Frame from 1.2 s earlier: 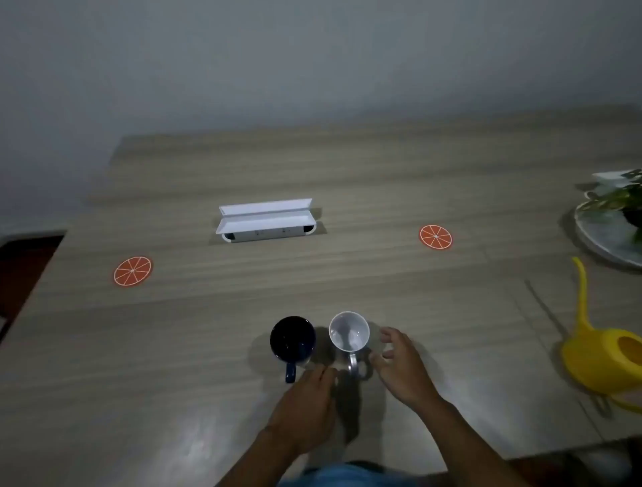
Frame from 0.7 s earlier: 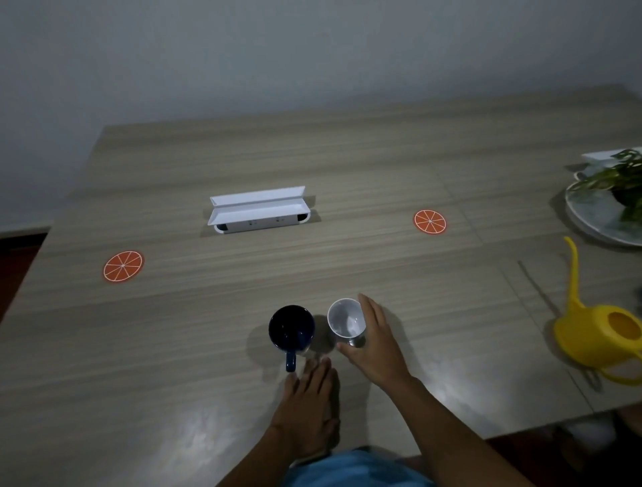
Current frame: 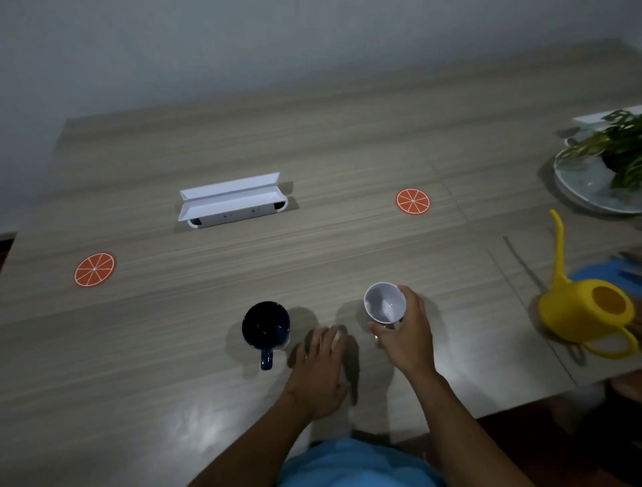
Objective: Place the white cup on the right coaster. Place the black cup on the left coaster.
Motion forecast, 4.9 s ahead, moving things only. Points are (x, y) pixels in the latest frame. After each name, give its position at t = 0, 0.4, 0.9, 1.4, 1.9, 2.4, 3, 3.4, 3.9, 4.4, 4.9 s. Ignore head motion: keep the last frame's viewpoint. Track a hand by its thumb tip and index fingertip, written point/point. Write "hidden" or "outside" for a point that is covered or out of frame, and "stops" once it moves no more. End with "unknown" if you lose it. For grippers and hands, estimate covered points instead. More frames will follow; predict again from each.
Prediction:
white cup: (384, 305) (410, 278) (420, 219) (423, 190) stops
left hand: (348, 382)/(344, 331) (371, 308)/(350, 268) (374, 249)/(341, 233) (371, 256)/(341, 237) (371, 255)/(341, 236) (372, 256)/(341, 237) (371, 252)/(341, 233) (364, 296)/(345, 273) (308, 393)/(304, 357) (278, 369)/(266, 364) (254, 354)/(259, 358)
right hand: (366, 324)/(395, 289) (393, 287)/(422, 261) (401, 223)/(429, 198) (408, 193)/(432, 167) (413, 196)/(433, 168) (416, 196)/(437, 169) (421, 205)/(443, 187) (393, 295)/(397, 278) (356, 358)/(357, 332) (316, 376)/(331, 332) (306, 379)/(330, 332)

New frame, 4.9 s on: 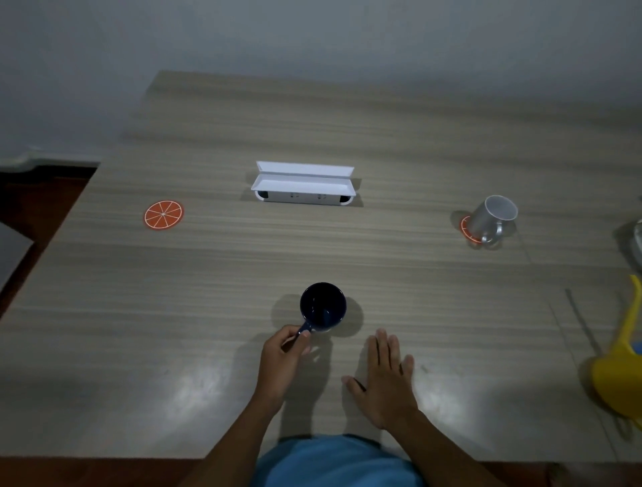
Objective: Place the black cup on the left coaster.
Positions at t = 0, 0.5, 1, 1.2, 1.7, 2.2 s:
black cup: (323, 307) (254, 282) (176, 231) (169, 220) (146, 202) (148, 194)
left hand: (306, 334)/(311, 339) (232, 306)/(238, 312) (162, 252)/(162, 255) (159, 240)/(160, 241) (140, 220)/(142, 220) (142, 211)/(142, 209)
right hand: (345, 373)/(376, 334) (270, 335)/(296, 295) (219, 330)/(252, 284) stops

